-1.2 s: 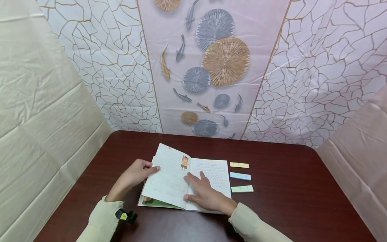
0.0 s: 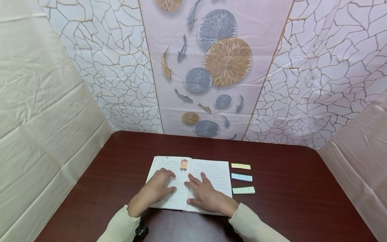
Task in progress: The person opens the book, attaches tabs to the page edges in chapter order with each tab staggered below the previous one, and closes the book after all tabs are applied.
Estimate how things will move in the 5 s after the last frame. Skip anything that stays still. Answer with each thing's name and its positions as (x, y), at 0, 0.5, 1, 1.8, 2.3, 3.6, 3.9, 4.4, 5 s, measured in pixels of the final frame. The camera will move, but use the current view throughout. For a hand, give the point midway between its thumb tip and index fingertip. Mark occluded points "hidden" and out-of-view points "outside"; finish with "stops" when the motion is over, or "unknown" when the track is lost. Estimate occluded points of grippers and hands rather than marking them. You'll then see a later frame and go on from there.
left hand: (179, 183) (184, 188) (184, 188) (183, 188) (183, 187) (188, 167) (176, 165) (157, 176) (185, 183)
right hand: (190, 192) (191, 192) (214, 175) (223, 173) (228, 157) (197, 174) (190, 186) (189, 192) (191, 190)

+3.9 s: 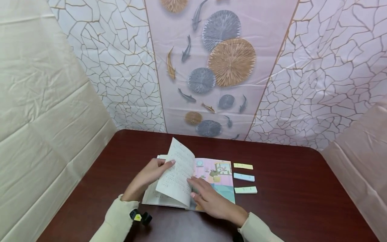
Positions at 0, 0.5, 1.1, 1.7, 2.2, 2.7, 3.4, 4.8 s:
left hand: (179, 164) (160, 174) (187, 182) (190, 184) (190, 184) (190, 184) (194, 185) (175, 166)
right hand: (193, 185) (192, 190) (194, 189) (212, 177) (223, 170) (221, 170) (233, 159) (193, 188)

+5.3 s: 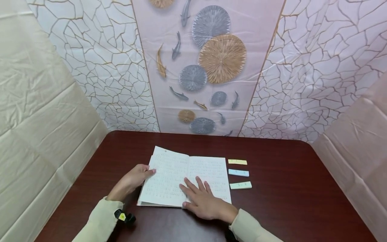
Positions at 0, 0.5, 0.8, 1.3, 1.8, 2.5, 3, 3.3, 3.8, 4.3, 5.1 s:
left hand: (162, 171) (172, 173) (180, 182) (180, 184) (180, 184) (180, 183) (189, 181) (192, 182) (195, 169) (181, 170) (158, 168)
right hand: (185, 192) (185, 195) (189, 192) (216, 169) (216, 164) (216, 160) (226, 151) (220, 156) (207, 161) (200, 165) (188, 191)

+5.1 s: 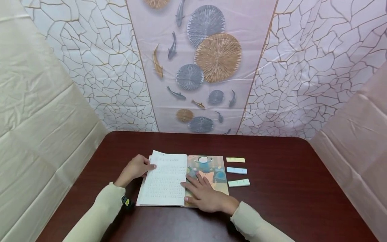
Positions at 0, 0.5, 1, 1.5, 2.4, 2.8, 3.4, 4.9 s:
yellow sticky tab pad: (236, 159) (236, 159) (236, 159) (236, 159) (233, 160) (233, 160) (215, 164) (200, 185)
left hand: (157, 168) (170, 164) (184, 185) (183, 185) (183, 185) (183, 185) (183, 186) (194, 189)
right hand: (187, 189) (187, 191) (188, 190) (201, 175) (237, 158) (237, 160) (219, 165) (204, 185)

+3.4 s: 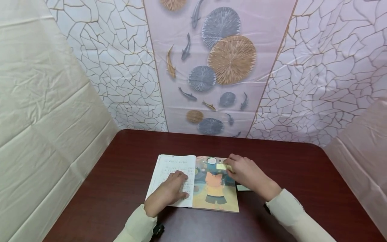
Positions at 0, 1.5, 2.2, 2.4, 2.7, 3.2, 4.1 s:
yellow sticky tab pad: (226, 167) (210, 186) (208, 187) (207, 187) (207, 187) (211, 188) (212, 188)
single yellow sticky tab: hidden hidden hidden hidden (207, 185) (231, 166) (235, 165)
left hand: (192, 186) (202, 191) (203, 190) stops
right hand: (228, 168) (213, 187) (210, 186) (211, 185) (213, 185) (233, 165) (237, 164)

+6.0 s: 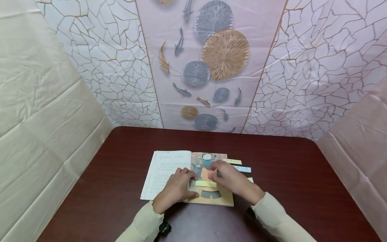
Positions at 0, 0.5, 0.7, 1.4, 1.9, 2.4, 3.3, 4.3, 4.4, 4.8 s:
yellow sticky tab pad: (206, 184) (207, 185) (207, 185) (228, 160) (239, 154) (244, 155) stops
single yellow sticky tab: (232, 161) (232, 161) (232, 161) (232, 161) (232, 161) (232, 161) (218, 154) (161, 136) (155, 140) (148, 152)
left hand: (202, 187) (202, 185) (202, 185) (200, 185) (201, 185) (201, 184) (203, 177) (171, 163) (164, 166) (156, 176)
right hand: (212, 173) (208, 185) (208, 185) (231, 159) (242, 154) (226, 158) (217, 146) (191, 174) (189, 180) (187, 186)

